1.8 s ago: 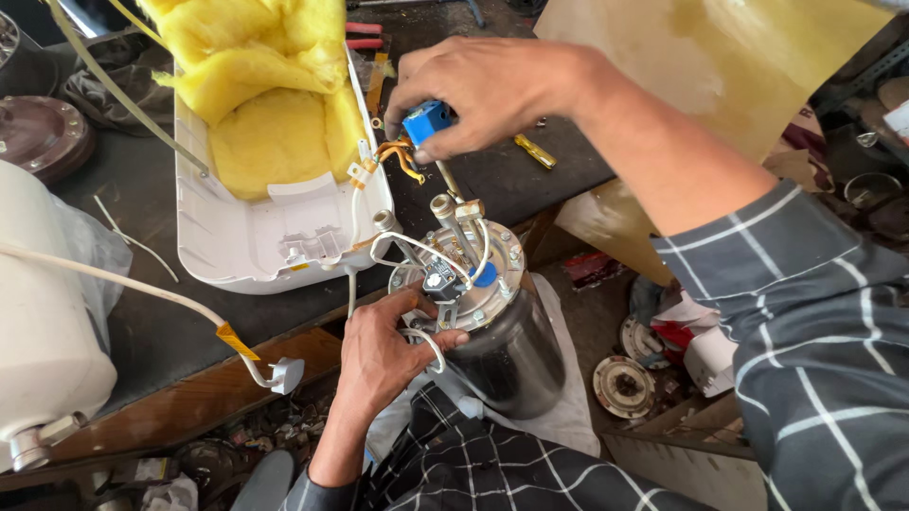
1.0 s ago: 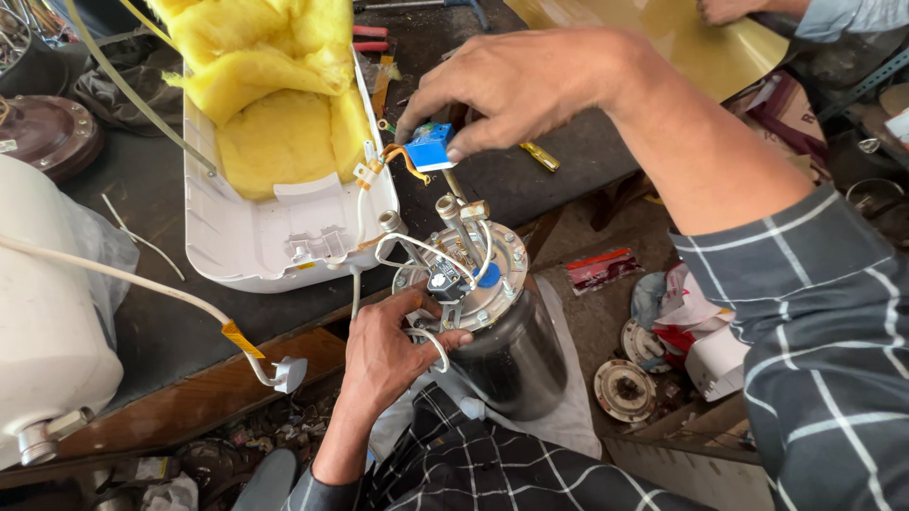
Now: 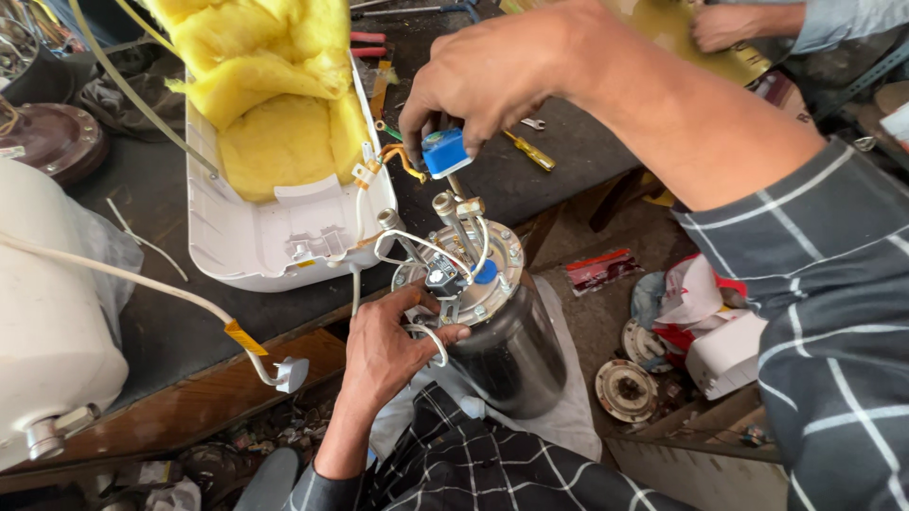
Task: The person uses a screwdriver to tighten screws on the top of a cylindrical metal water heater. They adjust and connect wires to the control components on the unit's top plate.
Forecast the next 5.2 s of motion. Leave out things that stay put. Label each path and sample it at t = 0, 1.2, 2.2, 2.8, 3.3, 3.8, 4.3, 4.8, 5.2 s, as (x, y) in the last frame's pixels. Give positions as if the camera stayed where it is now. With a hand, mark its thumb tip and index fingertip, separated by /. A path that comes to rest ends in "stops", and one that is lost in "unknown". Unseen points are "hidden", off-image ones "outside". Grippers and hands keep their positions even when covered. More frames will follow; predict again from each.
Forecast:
blue thermostat with metal stem: (446, 153) (451, 175) (486, 225) (490, 230) stops
left hand: (468, 338)/(431, 316) (467, 340)/(432, 316) (471, 337)/(437, 313) (474, 340)/(438, 317) (476, 343)/(437, 322) (482, 340)/(441, 318) (477, 340)/(438, 319) (478, 338)/(440, 319) (481, 335)/(431, 293)
right hand: (478, 148)/(421, 146) (469, 186)/(420, 180) (501, 226)/(457, 206) (525, 256)/(501, 244) (527, 269)/(512, 251) (522, 243)/(517, 227) (499, 244)/(491, 218) (509, 239)/(491, 206) (523, 258)/(514, 240)

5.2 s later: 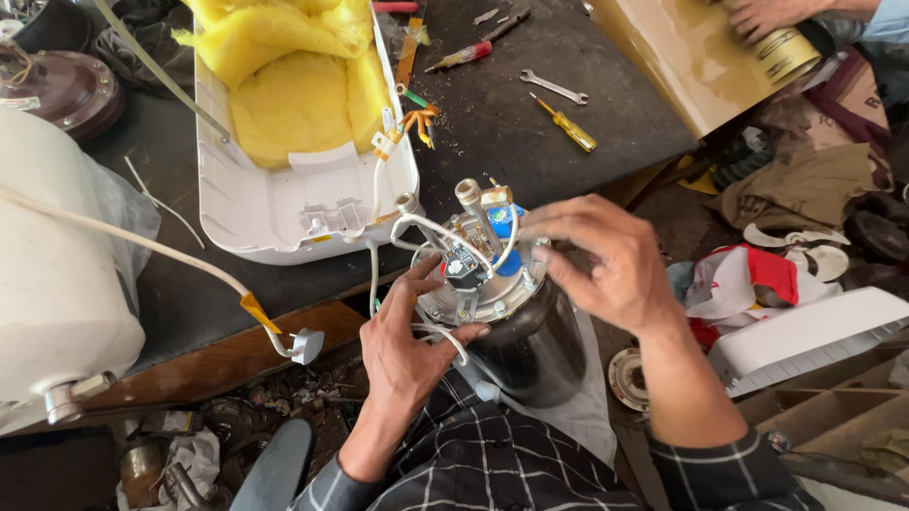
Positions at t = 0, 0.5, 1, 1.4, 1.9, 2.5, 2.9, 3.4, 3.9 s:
cylindrical metal water heater tank: (511, 315) (512, 315) (512, 321) (514, 326) (510, 337) (506, 333) (504, 328) (507, 314) (507, 298)
yellow screwdriver: (567, 125) (567, 125) (585, 123) (589, 319) (532, 332) (522, 329) (513, 337) (496, 337) (493, 328)
left hand: (485, 330)/(434, 283) (489, 340)/(437, 275) (473, 325)/(437, 272) (475, 318)/(434, 266) (488, 313)/(440, 259) (492, 309)/(443, 252) (489, 308)/(445, 251) (491, 311)/(445, 257) (488, 317)/(444, 258)
right hand: (534, 252)/(526, 233) (566, 222)/(555, 208) (580, 129)/(587, 110) (572, 311)/(606, 298) (518, 315)/(550, 310) (502, 310)/(539, 313) (493, 319)/(526, 322) (485, 333)/(485, 327) (480, 349)/(476, 331)

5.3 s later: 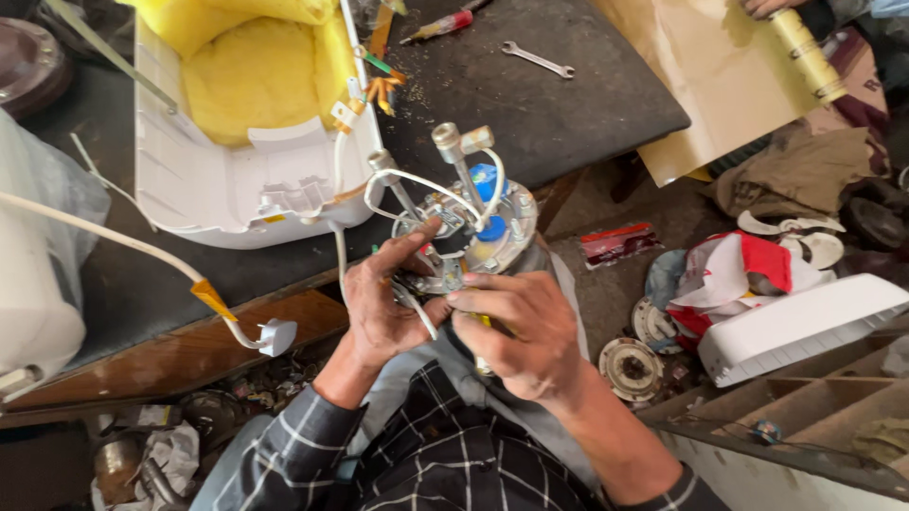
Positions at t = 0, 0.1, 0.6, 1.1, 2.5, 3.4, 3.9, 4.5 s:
cylindrical metal water heater tank: (493, 281) (494, 281) (498, 278) (502, 276) (522, 267) (516, 275) (511, 280) (513, 283)
yellow screwdriver: (480, 324) (479, 323) (491, 316) (486, 313) (466, 272) (476, 298) (503, 312) (474, 277)
left hand: (462, 295)/(415, 238) (460, 293)/(416, 236) (462, 292)/(414, 235) (461, 285)/(416, 237) (457, 273)/(417, 200) (466, 261)/(421, 189) (457, 254)/(412, 194) (456, 253)/(409, 191)
right hand: (463, 338)/(462, 323) (461, 334)/(460, 319) (476, 327)/(475, 317) (469, 325)/(467, 319) (436, 389)/(414, 363) (439, 420)/(426, 407) (467, 435)/(458, 422) (456, 363)/(432, 364)

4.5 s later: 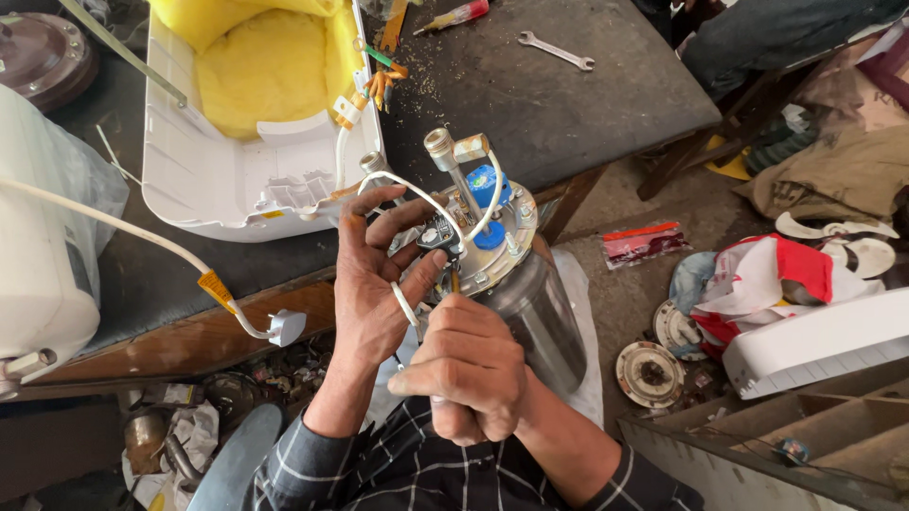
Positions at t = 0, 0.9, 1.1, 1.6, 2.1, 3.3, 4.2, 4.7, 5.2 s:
cylindrical metal water heater tank: (504, 292) (507, 290) (508, 291) (506, 290) (502, 287) (504, 297) (500, 298) (474, 299) (474, 308)
left hand: (444, 259)/(395, 192) (446, 263)/(403, 190) (446, 262)/(405, 187) (452, 267)/(422, 185) (451, 269)/(435, 187) (449, 271)/(410, 168) (412, 272)/(376, 230) (407, 269)/(378, 228) (405, 271)/(382, 229)
right hand: (429, 381)/(403, 381) (415, 411)/(437, 392) (408, 410)/(430, 391) (411, 404)/(416, 383) (417, 382)/(415, 367) (408, 383)/(409, 363) (396, 387)/(385, 381) (475, 322)/(460, 239) (482, 306)/(450, 226)

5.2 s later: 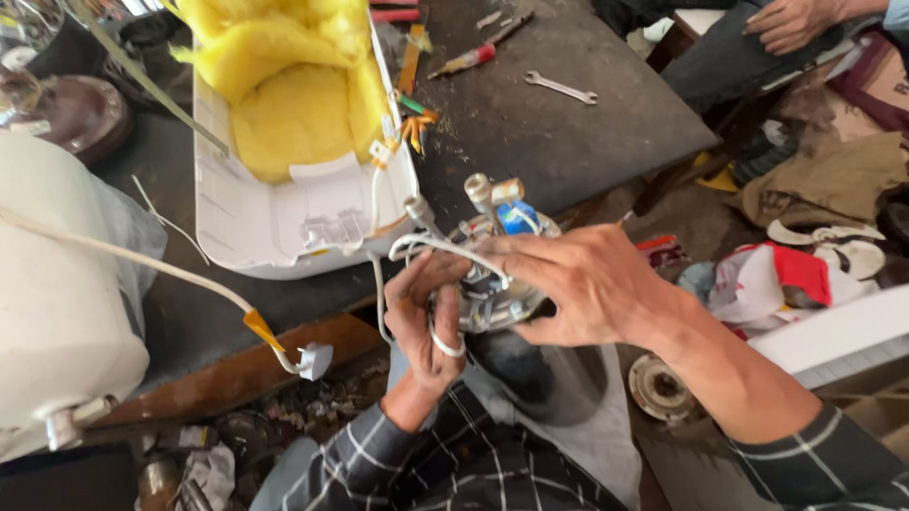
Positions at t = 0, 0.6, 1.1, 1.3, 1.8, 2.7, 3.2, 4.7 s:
cylindrical metal water heater tank: (514, 319) (520, 337) (516, 339) (518, 341) (517, 367) (538, 364) (565, 356) (629, 334)
blue thermostat with metal stem: (517, 219) (508, 215) (508, 223) (509, 225) (540, 270) (597, 304) (625, 295) (692, 250)
yellow screwdriver: hidden hidden (559, 271) (557, 271) (610, 345) (650, 402) hidden (751, 353)
left hand: (448, 289)/(425, 252) (442, 288)/(407, 240) (443, 302)/(405, 239) (458, 312)/(401, 238) (510, 411)/(413, 312) (529, 438)/(463, 349) (563, 434)/(516, 336) (650, 384)/(593, 267)
right hand: (519, 317)/(488, 246) (524, 323)/(489, 243) (527, 308)/(509, 247) (534, 297)/(511, 257) (563, 354)/(555, 330) (590, 425)/(589, 362) (583, 390)/(607, 323) (690, 354)/(694, 310)

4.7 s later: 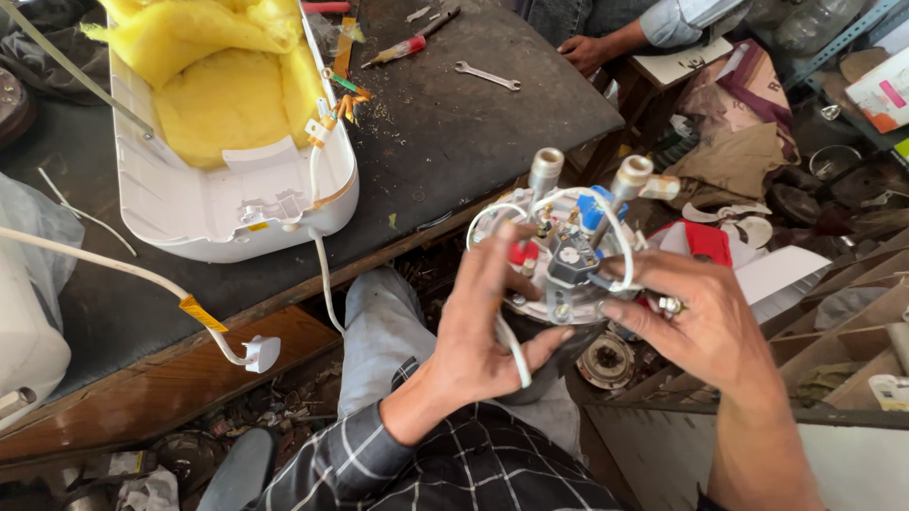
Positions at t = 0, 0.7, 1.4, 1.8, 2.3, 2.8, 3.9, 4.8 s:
cylindrical metal water heater tank: (551, 291) (564, 290) (575, 294) (566, 298) (560, 293) (563, 288) (561, 288) (570, 285)
blue thermostat with metal stem: (598, 209) (616, 203) (625, 201) (621, 198) (629, 193) (630, 176) (641, 179) (645, 170)
yellow screwdriver: (656, 301) (658, 283) hidden hidden (669, 241) (677, 215) (695, 214) (810, 291)
left hand: (571, 334)/(507, 220) (578, 332)/(532, 228) (593, 325)/(558, 225) (593, 326)/(556, 219) (605, 309)/(575, 201) (613, 274)/(590, 160) (598, 279)/(637, 137) (620, 272)/(619, 111)
right hand: (607, 309)/(608, 269) (602, 296)/(599, 226) (613, 282)/(652, 224) (648, 268)/(621, 227) (636, 248)/(642, 216) (628, 219)/(639, 187) (628, 219)/(654, 192) (881, 235)/(836, 232)

